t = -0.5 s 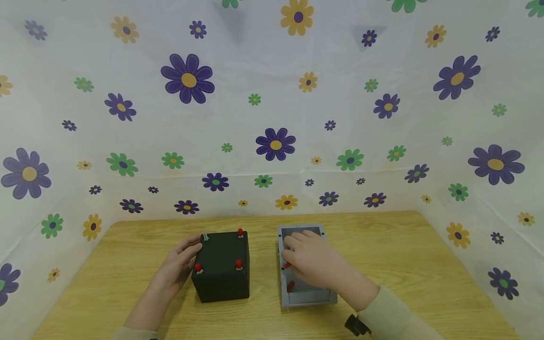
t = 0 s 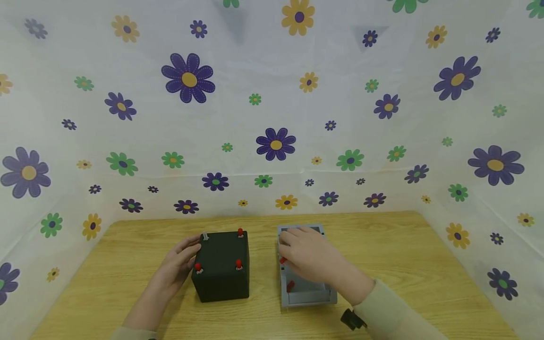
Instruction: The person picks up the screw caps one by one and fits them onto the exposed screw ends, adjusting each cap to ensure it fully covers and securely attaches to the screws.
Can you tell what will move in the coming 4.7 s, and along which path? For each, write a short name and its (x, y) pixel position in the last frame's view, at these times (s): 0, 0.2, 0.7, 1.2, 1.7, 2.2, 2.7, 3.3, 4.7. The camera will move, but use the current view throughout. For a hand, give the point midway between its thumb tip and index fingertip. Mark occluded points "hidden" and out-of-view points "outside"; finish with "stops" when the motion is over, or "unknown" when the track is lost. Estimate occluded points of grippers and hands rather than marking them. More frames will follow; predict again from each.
red screw cap: (283, 261) (281, 258) (274, 251) (269, 247) (265, 243) (260, 241) (254, 240) (247, 239) (228, 234)
right hand: (273, 250) (272, 250) (266, 243) (263, 240) (259, 236) (255, 233) (250, 234) (242, 233) (224, 229)

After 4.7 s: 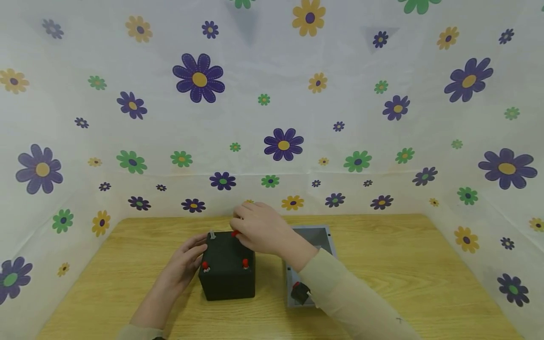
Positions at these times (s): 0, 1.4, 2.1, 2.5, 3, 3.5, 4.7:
red screw cap: (235, 233) (220, 230) (217, 231) (215, 232) (213, 232) hidden (210, 235)
right hand: (231, 228) (217, 222) (214, 221) (212, 221) (209, 221) (206, 222) (209, 225)

